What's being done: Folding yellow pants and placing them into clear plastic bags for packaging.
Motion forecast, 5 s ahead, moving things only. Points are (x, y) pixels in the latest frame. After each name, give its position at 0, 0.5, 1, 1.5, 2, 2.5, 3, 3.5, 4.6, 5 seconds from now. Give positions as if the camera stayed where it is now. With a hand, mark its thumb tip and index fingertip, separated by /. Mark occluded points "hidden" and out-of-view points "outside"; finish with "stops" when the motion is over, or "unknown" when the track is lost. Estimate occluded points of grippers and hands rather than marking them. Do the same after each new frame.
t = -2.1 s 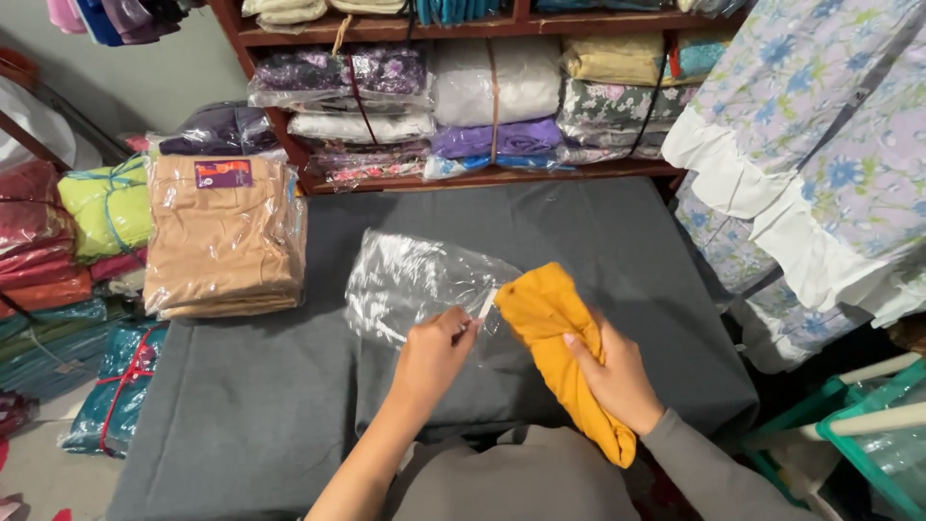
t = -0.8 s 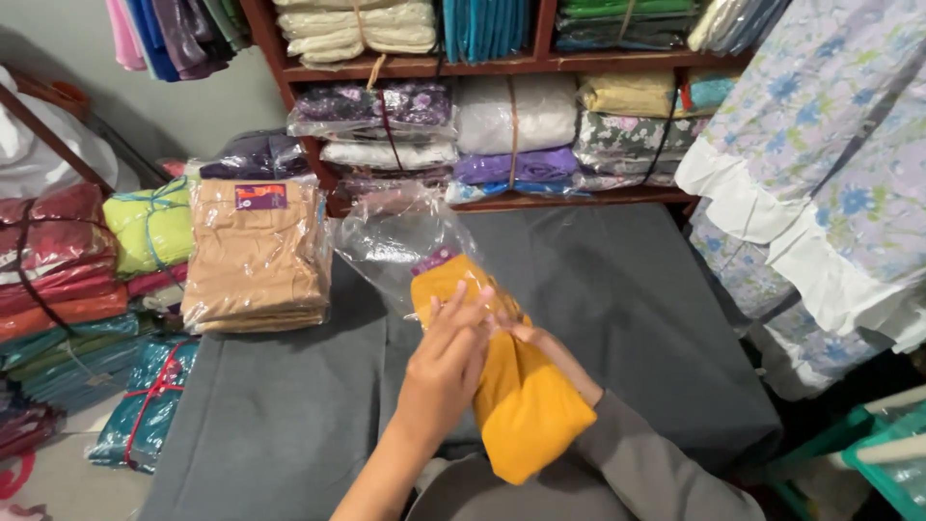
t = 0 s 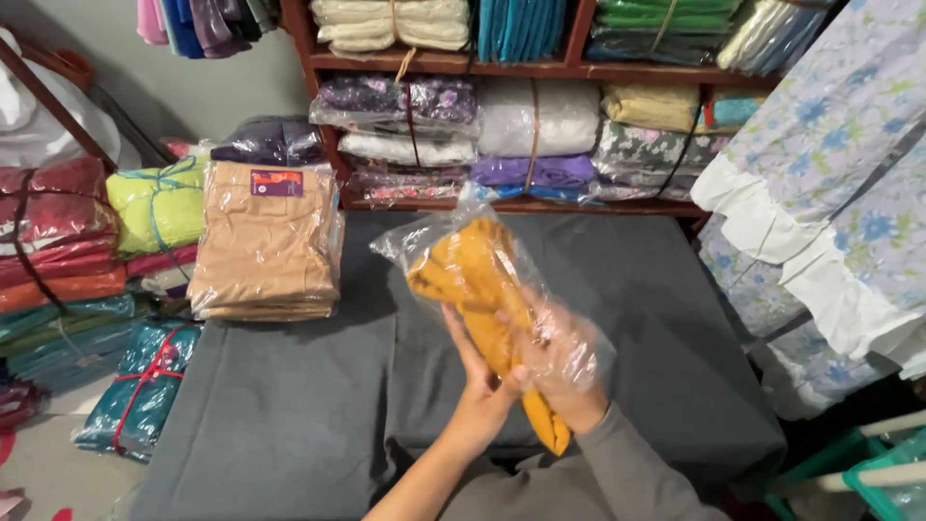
folded yellow pants: (489, 318) (500, 337) (484, 351) (511, 314) (503, 314) (469, 344) (462, 346) (481, 362) (516, 351) (513, 359)
clear plastic bag: (489, 294) (500, 313) (487, 322) (528, 315) (521, 319) (487, 347) (476, 355) (481, 358) (516, 349) (509, 353)
left hand: (520, 371)/(446, 308) (520, 384)/(536, 375) (401, 321)/(461, 325) (475, 366)/(436, 298) (483, 336)/(429, 280) (402, 329)/(458, 311) (395, 327)/(447, 308) (400, 329)/(446, 307) (484, 372)/(492, 341) (483, 367)/(456, 315)
right hand: (511, 327)/(521, 296) (515, 315)/(533, 256) (492, 359)/(489, 307) (532, 335)/(531, 276) (524, 333)/(518, 288) (502, 330)/(474, 295) (472, 378)/(465, 353) (456, 373)/(440, 326) (500, 347)/(502, 307) (477, 374)/(471, 356)

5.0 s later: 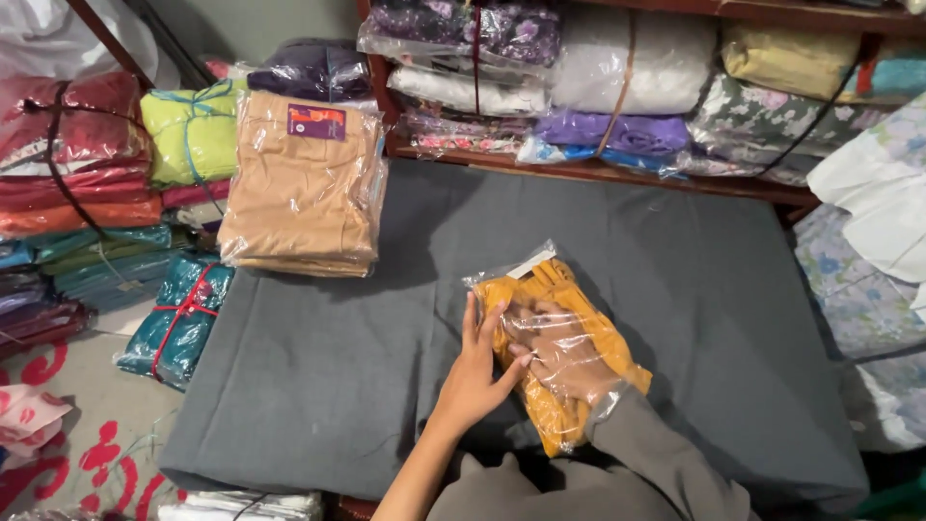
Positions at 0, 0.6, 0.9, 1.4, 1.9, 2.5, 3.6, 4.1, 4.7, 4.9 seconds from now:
folded yellow pants: (561, 352) (555, 344) (550, 349) (554, 348) (554, 344) (557, 341) (554, 319) (541, 304) (523, 292) (516, 285)
clear plastic bag: (557, 344) (552, 340) (547, 343) (551, 344) (551, 339) (554, 335) (555, 322) (542, 308) (525, 297) (519, 290)
left hand: (528, 360)/(503, 297) (540, 370)/(512, 302) (545, 381)/(534, 315) (550, 385)/(504, 300) (548, 383)/(502, 300) (546, 375)/(511, 303) (563, 419)/(587, 374) (571, 417)/(593, 381) (561, 395)/(583, 364) (560, 392)/(582, 359)
right hand: (517, 357)/(512, 336) (503, 338)/(502, 324) (498, 345)/(483, 311) (500, 337)/(502, 298) (525, 322)/(545, 291) (528, 330)/(542, 280) (549, 396)/(544, 344) (521, 356)/(513, 320) (511, 336)/(500, 301) (503, 334)/(491, 296)

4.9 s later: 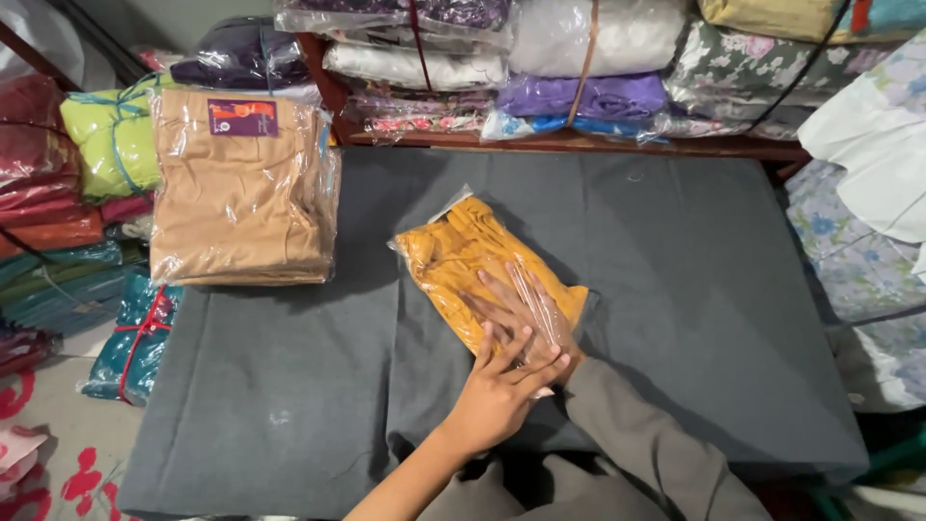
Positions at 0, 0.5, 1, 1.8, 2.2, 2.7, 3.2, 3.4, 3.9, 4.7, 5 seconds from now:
folded yellow pants: (488, 281) (468, 272) (469, 279) (462, 272) (463, 273) (453, 271) (448, 356) (494, 442) (566, 315) (564, 307) (564, 321)
clear plastic bag: (491, 285) (473, 278) (472, 282) (467, 276) (466, 277) (457, 277) (448, 356) (493, 422) (566, 319) stops
left hand: (543, 391)/(563, 355) (518, 359)/(528, 330) (571, 327)/(560, 296) (574, 320)/(569, 308) (496, 368)/(497, 353) (482, 358)/(477, 344) (418, 373)/(412, 370) (405, 408)/(406, 393) (433, 328)/(438, 329) (568, 455)/(587, 451) (507, 383)/(501, 338)
right hand: (479, 333)/(462, 294) (490, 339)/(481, 288) (500, 315)/(496, 273) (477, 315)/(468, 273) (459, 312)/(445, 284) (496, 350)/(478, 313) (518, 368)/(509, 342) (567, 344)/(549, 348) (619, 257)/(633, 240) (532, 320)/(515, 322) (570, 386)/(568, 357)

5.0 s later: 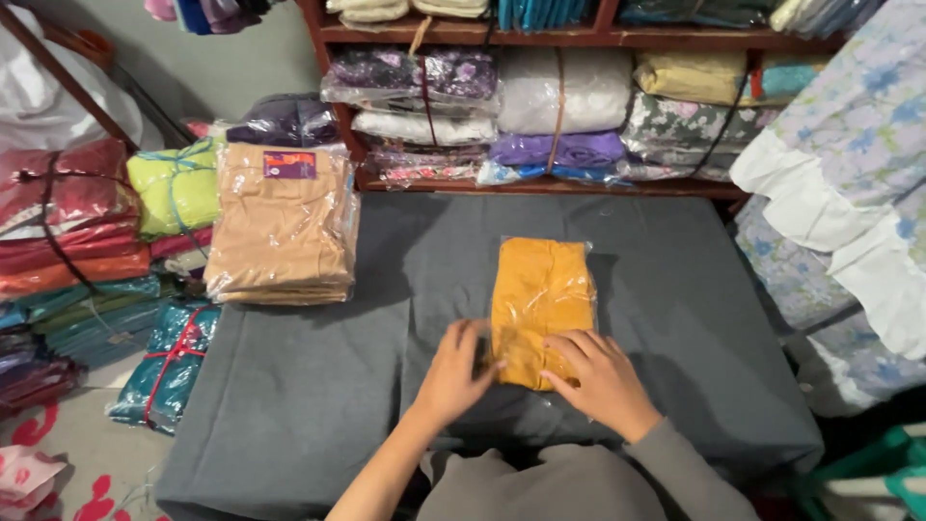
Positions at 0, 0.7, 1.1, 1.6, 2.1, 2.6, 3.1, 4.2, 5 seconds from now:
folded yellow pants: (543, 313) (562, 313) (549, 307) (548, 309) (543, 307) (532, 293) (508, 286) (513, 304) (512, 321)
clear plastic bag: (543, 316) (562, 314) (549, 309) (548, 314) (545, 312) (535, 301) (511, 292) (517, 313) (514, 325)
left hand: (499, 368)/(492, 328) (531, 354)/(523, 325) (509, 369)/(517, 327) (507, 356)/(502, 350) (509, 368)/(501, 370) (510, 375)/(505, 373) (505, 362)/(502, 363) (474, 402)/(490, 375) (479, 430)/(480, 412)
right hand: (551, 367)/(547, 341) (554, 400)/(557, 343) (534, 380)/(523, 348) (530, 358)/(509, 343) (524, 364)/(507, 326) (504, 310)/(505, 274) (475, 277)/(480, 245) (606, 408)/(571, 386) (600, 402)/(592, 392)

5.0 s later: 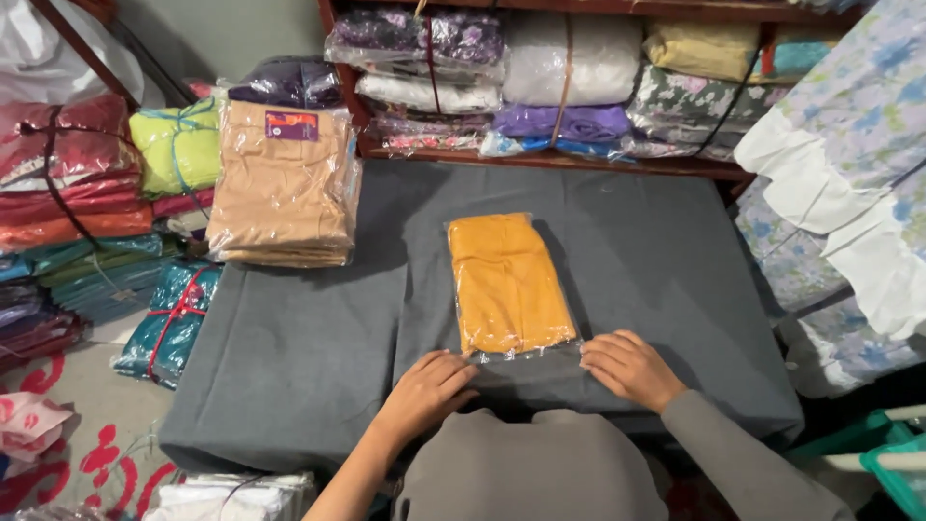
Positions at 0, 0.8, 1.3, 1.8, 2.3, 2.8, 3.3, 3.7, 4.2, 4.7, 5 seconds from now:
folded yellow pants: (509, 285) (511, 299) (511, 302) (511, 293) (512, 325) (500, 330) (502, 326) (506, 332) (418, 206) (275, 172) (265, 181)
clear plastic bag: (511, 289) (511, 299) (511, 302) (511, 293) (512, 326) (500, 331) (502, 328) (506, 332) (421, 206) (275, 172) (265, 181)
left hand: (471, 387)/(472, 371) (461, 340)/(460, 341) (461, 348)/(472, 337) (456, 333)/(476, 311) (462, 261)/(447, 264) (493, 287)/(477, 255) (497, 284)/(481, 252) (493, 297)/(489, 277) (340, 213)/(323, 189) (261, 211)/(255, 215) (277, 205)/(205, 233)
right hand: (590, 369)/(584, 358) (572, 338)/(567, 341) (569, 352)/(550, 345) (587, 337)/(568, 325) (561, 271)/(567, 249) (499, 295)/(494, 260) (503, 292)/(497, 256) (594, 292)/(600, 265) (587, 293)/(580, 282) (560, 297)/(553, 280) (484, 301)/(473, 261)

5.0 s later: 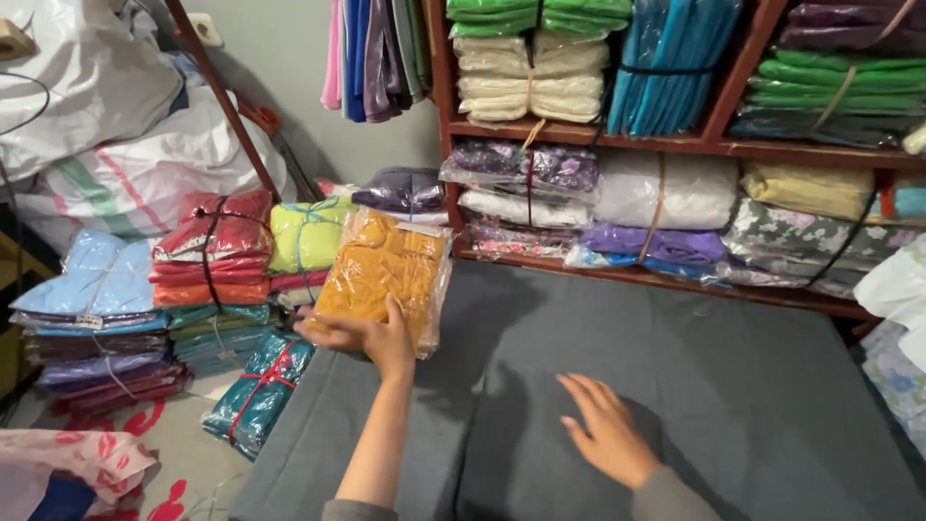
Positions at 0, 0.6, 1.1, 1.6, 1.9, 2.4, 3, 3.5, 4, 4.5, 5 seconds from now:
folded yellow pants: (383, 278) (372, 269) (382, 269) (389, 267) (385, 273) (387, 275) (396, 283) (621, 378) (654, 407) (648, 389) (644, 383)
clear plastic bag: (383, 278) (372, 269) (382, 269) (389, 267) (385, 273) (387, 275) (396, 283) (621, 378) (654, 407) (648, 389) (644, 383)
stack of bagged tan pants: (388, 300) (388, 300) (388, 300) (395, 279) (390, 281) (392, 283) (403, 289) (623, 386) (661, 435) (646, 442) (633, 436)
left hand: (389, 299)/(327, 316) (397, 274)/(388, 258) (377, 348)/(401, 286) (372, 277)/(361, 249) (346, 260)/(321, 270) (341, 280)/(334, 302) (334, 305)/(350, 314) (560, 386)/(552, 391) (637, 503)/(624, 405) (635, 501)/(611, 420) (604, 466)/(576, 398)
right hand: (569, 423)/(562, 378) (404, 336)/(425, 291) (419, 301)/(438, 285) (426, 288)/(447, 287) (426, 285)/(453, 297) (415, 286)/(424, 295) (449, 295)/(436, 289) (678, 415)/(658, 402) (655, 520)/(636, 431) (658, 444)/(639, 431) (647, 450)/(631, 437)

